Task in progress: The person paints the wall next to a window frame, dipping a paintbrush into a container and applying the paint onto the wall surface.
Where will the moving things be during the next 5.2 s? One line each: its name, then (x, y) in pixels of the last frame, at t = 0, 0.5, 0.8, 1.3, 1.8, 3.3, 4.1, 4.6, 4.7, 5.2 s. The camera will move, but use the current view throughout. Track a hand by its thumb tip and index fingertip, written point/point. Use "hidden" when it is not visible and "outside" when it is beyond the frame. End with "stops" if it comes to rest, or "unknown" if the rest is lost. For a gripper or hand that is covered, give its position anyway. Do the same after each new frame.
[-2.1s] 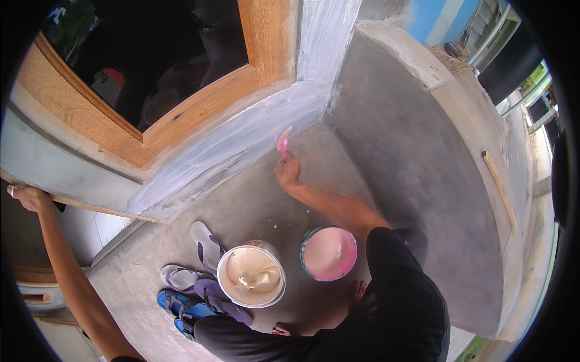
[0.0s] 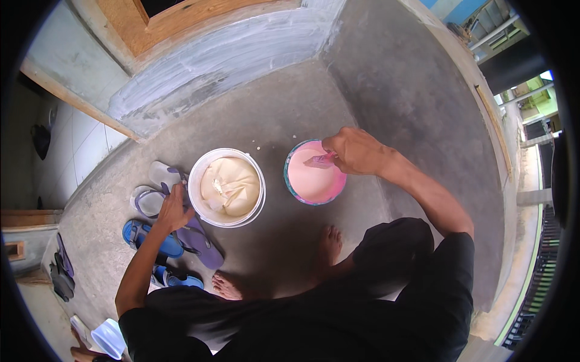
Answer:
pink paintbrush: (322, 161) (307, 164) (310, 168) (308, 173) (301, 157) (322, 151) (332, 156) (318, 158) (316, 179) (318, 161)
left hand: (191, 209)/(183, 182) (154, 177)/(143, 154) (135, 163)/(122, 142) (120, 164)/(106, 148) (118, 167)/(105, 151) (119, 168)/(109, 151) (121, 170)/(110, 152) (124, 171)/(113, 154) (125, 170)/(113, 154) (119, 170)/(108, 154)
right hand: (336, 156)/(335, 152) (319, 164)/(311, 161) (318, 169)/(312, 168) (317, 172)/(314, 166) (314, 160)/(307, 158) (340, 167)/(340, 164) (344, 158)/(346, 156) (335, 173)/(339, 171) (331, 179)/(334, 176) (338, 154)/(343, 155)

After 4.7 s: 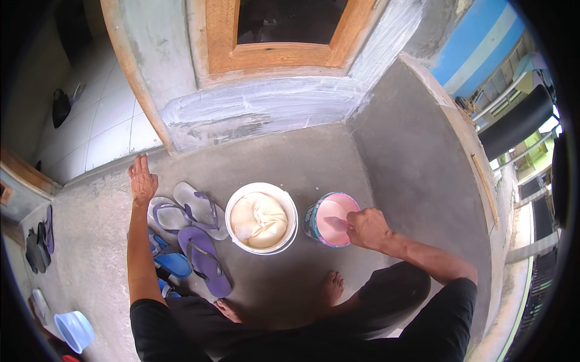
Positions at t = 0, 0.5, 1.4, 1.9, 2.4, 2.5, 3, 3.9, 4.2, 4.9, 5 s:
pink paintbrush: (338, 224) (341, 209) (337, 232) (320, 162) (162, 46) (155, 9) outside (169, 65) (175, 84) hidden outside
left hand: (149, 176)/(143, 155) (143, 174)/(138, 153) (152, 174)/(146, 154) (143, 169)/(135, 162) (232, 295)/(231, 283) (225, 290)/(225, 280) (224, 295)/(225, 284) (229, 292)/(230, 282) stops
right hand: (350, 225)/(353, 223) (359, 205)/(361, 207) (353, 227)/(355, 226) (346, 160)/(345, 164) (186, 28)/(187, 22) outside (184, 33)/(169, 12) unknown

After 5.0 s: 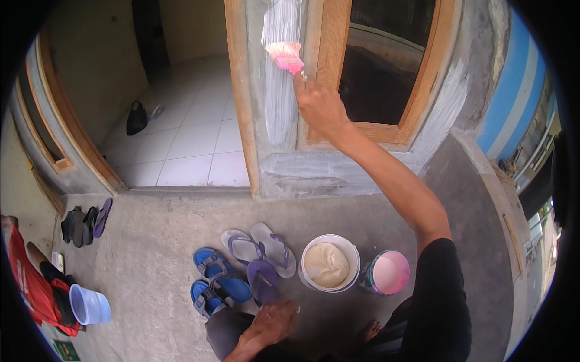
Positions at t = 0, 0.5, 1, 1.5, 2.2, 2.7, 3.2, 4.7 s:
pink paintbrush: (288, 60) (290, 129) (282, 59) (259, 117) (265, 30) (259, 97) (260, 73) (256, 174)
right hand: (307, 93)/(303, 75) (309, 134)/(309, 133) (303, 97)/(297, 76) (275, 114)/(276, 114) (275, 62)/(275, 58) (270, 94)/(276, 96) (271, 105)/(270, 96) (269, 181)/(269, 181)

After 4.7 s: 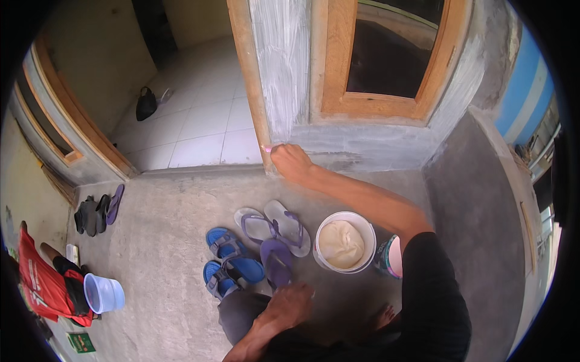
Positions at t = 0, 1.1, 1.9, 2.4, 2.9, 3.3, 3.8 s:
pink paintbrush: (268, 148) (293, 107) (300, 138) (302, 87) (296, 90) outside outside
right hand: (283, 156)/(282, 155) (311, 110)/(311, 111) (318, 146)/(317, 145) (322, 121)/(317, 104) (305, 92)/(311, 92) outside outside

